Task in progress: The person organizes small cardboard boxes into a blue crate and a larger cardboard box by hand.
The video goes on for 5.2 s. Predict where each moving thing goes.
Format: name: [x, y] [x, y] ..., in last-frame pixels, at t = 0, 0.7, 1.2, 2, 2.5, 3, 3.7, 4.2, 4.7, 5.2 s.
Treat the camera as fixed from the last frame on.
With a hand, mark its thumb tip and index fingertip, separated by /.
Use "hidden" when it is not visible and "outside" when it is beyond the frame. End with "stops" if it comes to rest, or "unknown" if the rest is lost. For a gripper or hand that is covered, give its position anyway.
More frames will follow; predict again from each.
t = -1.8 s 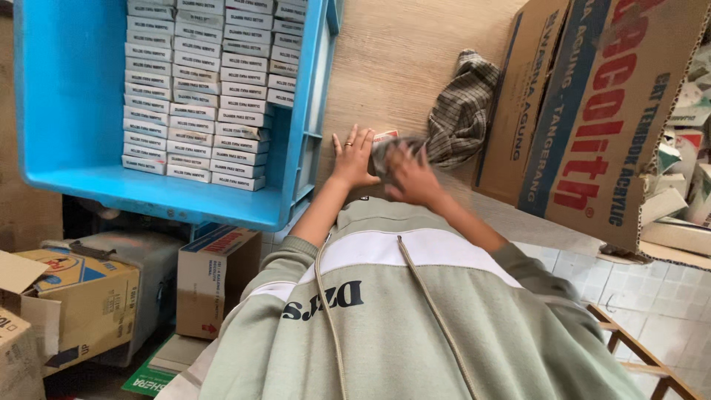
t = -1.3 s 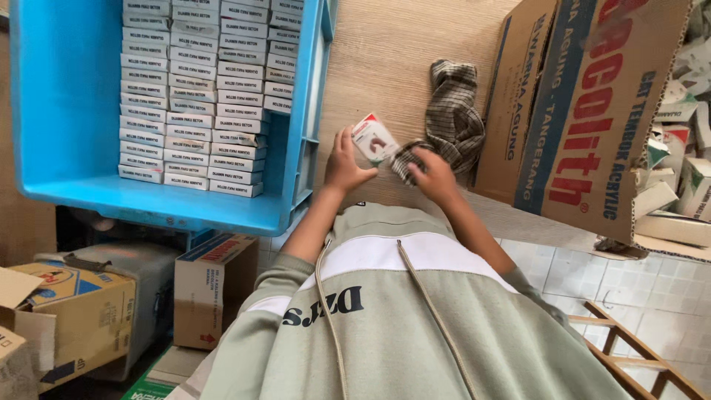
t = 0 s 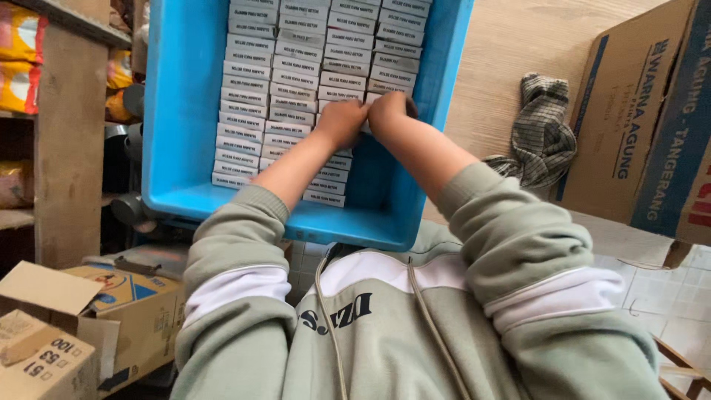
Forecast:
checked gray cloth: [541, 133] [541, 133] [541, 133] [541, 133] [541, 133] [541, 133] [541, 133] [568, 138] [562, 137] [562, 137]
small white box with green and orange corners: hidden hidden hidden hidden outside outside [543, 194] [478, 170] stops
left hand: [368, 136]/[377, 110] [373, 126]/[396, 77] [414, 111]/[433, 32] outside [704, 126]/outside outside [524, 222]/[537, 169] [478, 199]/[476, 145] stops
right hand: [392, 127]/[393, 117] [380, 125]/[386, 115] [518, 173]/[517, 141] outside outside outside [555, 230]/[558, 160] [508, 175]/[509, 158] [474, 205]/[478, 166] [474, 211]/[473, 177]

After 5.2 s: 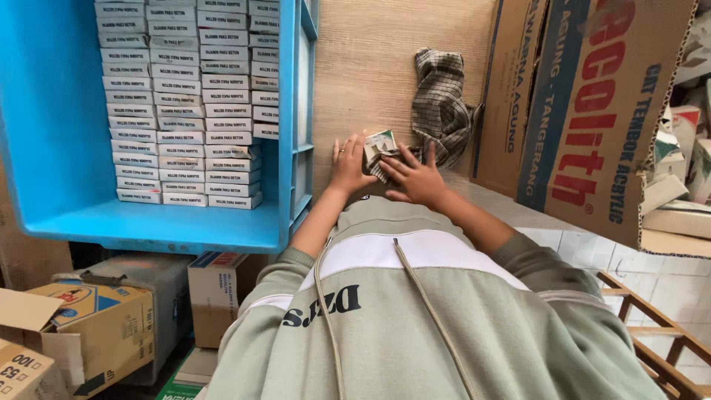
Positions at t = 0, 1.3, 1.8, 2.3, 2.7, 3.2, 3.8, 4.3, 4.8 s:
small white box with green and orange corners: [381, 149] [374, 156] [372, 159] [378, 150] [378, 150] [378, 154] [370, 149] [366, 152] [367, 155]
left hand: [383, 182]/[372, 126] [379, 184]/[371, 128] [388, 184]/[370, 128] [377, 183]/[371, 128] [377, 185]/[373, 128] [393, 184]/[389, 123] [390, 184]/[378, 124] [387, 185]/[372, 122] [389, 182]/[370, 120]
right hand: [376, 196]/[371, 161] [373, 184]/[363, 148] [362, 183]/[359, 138] [358, 199]/[350, 157] [364, 187]/[348, 160] [405, 163]/[388, 145] [374, 198]/[359, 165] [371, 194]/[357, 162] [403, 193]/[388, 180]

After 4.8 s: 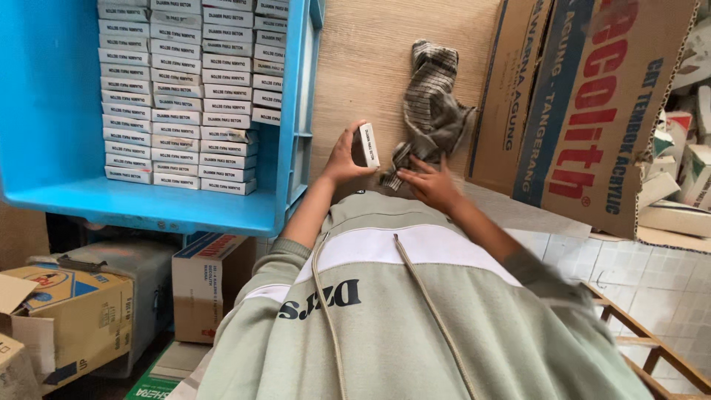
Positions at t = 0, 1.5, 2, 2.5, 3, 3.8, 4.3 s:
checked gray cloth: [432, 111] [421, 101] [418, 99] [432, 104] [420, 100] [424, 95] [427, 108]
small white box with green and orange corners: [367, 146] [363, 144] [361, 149] [369, 147] [374, 140] [372, 136] [381, 142]
left hand: [386, 174]/[372, 111] [365, 177]/[359, 121] [363, 178]/[360, 122] [374, 178]/[361, 115] [386, 171]/[394, 108] [390, 164]/[385, 98] [385, 177]/[396, 108]
right hand: [400, 186]/[386, 172] [367, 190]/[350, 163] [362, 175]/[346, 141] [410, 148]/[402, 140] [369, 169]/[358, 136] [366, 153]/[364, 119] [407, 176]/[397, 168]

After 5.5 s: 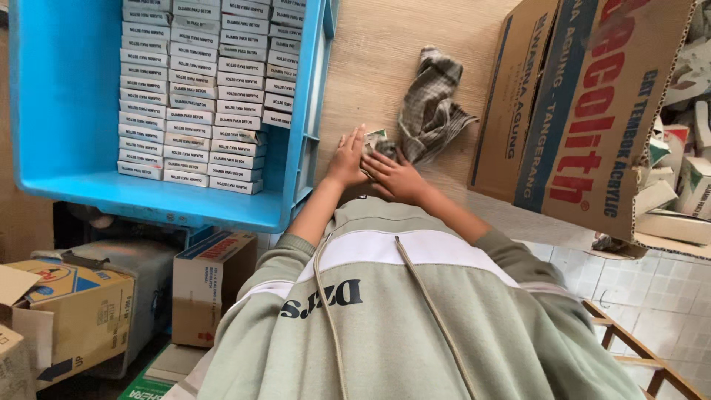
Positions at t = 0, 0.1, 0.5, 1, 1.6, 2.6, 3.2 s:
small white box with green and orange corners: [375, 144] [375, 150] [394, 137] [234, 136] hidden [256, 124] hidden
left hand: [379, 178]/[373, 114] [379, 180]/[373, 117] [399, 171]/[377, 118] [230, 154]/[213, 117] [244, 124]/[250, 118] [262, 137]/[251, 115] [429, 105]/[438, 71]
right hand: [361, 187]/[346, 161] [381, 191]/[359, 169] [412, 161]/[424, 125] [265, 146]/[239, 141] [275, 131]/[277, 126] [267, 140]/[256, 112] [647, 142]/[700, 97]

